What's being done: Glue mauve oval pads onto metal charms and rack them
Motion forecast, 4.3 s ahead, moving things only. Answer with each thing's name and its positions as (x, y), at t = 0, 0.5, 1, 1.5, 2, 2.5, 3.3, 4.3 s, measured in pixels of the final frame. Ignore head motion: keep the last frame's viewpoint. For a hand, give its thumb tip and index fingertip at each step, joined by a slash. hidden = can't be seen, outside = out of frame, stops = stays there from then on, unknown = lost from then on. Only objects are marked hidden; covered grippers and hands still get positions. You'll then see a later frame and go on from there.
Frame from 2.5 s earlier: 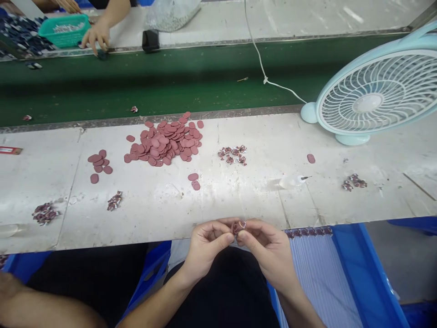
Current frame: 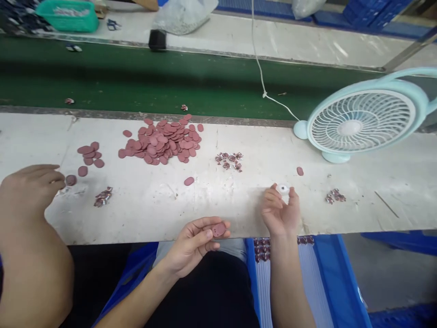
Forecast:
mauve oval pad: (218, 230) (217, 231) (216, 230) (216, 231) (216, 230) (206, 220) (198, 227) (223, 234)
translucent glue bottle: (280, 191) (273, 241) (268, 239) (273, 243) (282, 231) (288, 190) stops
metal charm: (184, 108) (184, 108) (184, 108) (184, 108) (184, 108) (184, 108) (228, 104) (225, 232)
left hand: (214, 230)/(220, 220) (217, 232)/(227, 224) (217, 230)/(226, 222) (216, 230)/(226, 223) (217, 230)/(225, 222) (206, 221)/(213, 214) (197, 224)/(206, 220) (220, 239)/(220, 230)
right hand: (294, 186)/(278, 185) (250, 237)/(254, 222) (244, 235)/(250, 221) (253, 237)/(253, 223) (273, 228)/(265, 216) (316, 198)/(300, 189) (230, 105)/(233, 106) (227, 248)/(227, 232)

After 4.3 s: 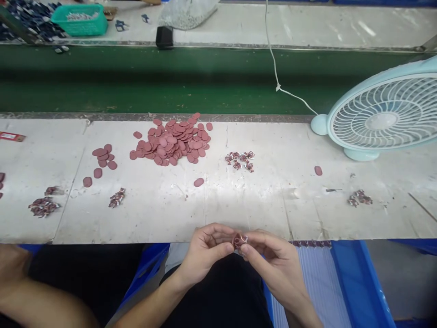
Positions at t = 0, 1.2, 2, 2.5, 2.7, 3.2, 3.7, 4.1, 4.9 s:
mauve oval pad: (238, 241) (240, 241) (259, 241) (337, 273) (311, 261) (303, 255) (303, 251) hidden hidden
mauve oval pad: (199, 182) (199, 182) (199, 182) (200, 182) (195, 182) (196, 196) (187, 204) (223, 232) (229, 232)
translucent glue bottle: (306, 192) (306, 192) (306, 192) (306, 192) (306, 192) (306, 192) (306, 192) (306, 192) (289, 240)
metal charm: (241, 241) (243, 241) (263, 240) (339, 273) (311, 261) (303, 255) (303, 251) hidden hidden
left hand: (234, 245)/(234, 235) (237, 245)/(239, 250) (224, 224)/(227, 217) (202, 186)/(204, 180) (202, 188)/(201, 174) (202, 199)/(200, 190) (191, 204)/(189, 193) (220, 233)/(222, 224) (228, 239)/(231, 220)
right hand: (242, 256)/(243, 239) (243, 256)/(244, 241) (264, 245)/(263, 235) (343, 270)/(343, 270) (313, 256)/(312, 255) (308, 250)/(308, 248) (323, 251)/(318, 251) (330, 196)/(303, 186) (282, 240)/(266, 223)

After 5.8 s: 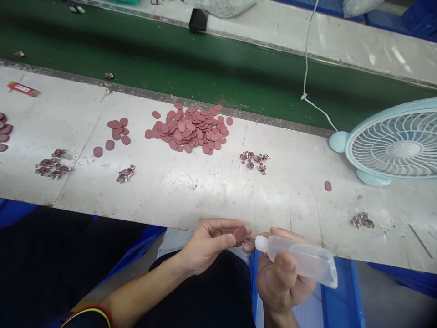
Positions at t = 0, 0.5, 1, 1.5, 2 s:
mauve oval pad: (240, 234) (240, 237) (243, 237) (229, 222) (219, 219)
translucent glue bottle: (298, 258) (303, 261) (307, 256) (318, 213) (318, 213)
metal charm: (262, 169) (262, 169) (262, 169) (262, 169) (259, 179)
left hand: (237, 237)/(244, 224) (237, 239)/(245, 226) (238, 239)/(245, 226) (226, 223)/(231, 215) (215, 218)/(220, 209)
right hand: (280, 251)/(276, 232) (289, 256)/(280, 235) (301, 250)/(286, 233) (341, 229)/(305, 207) (262, 181)/(256, 176)

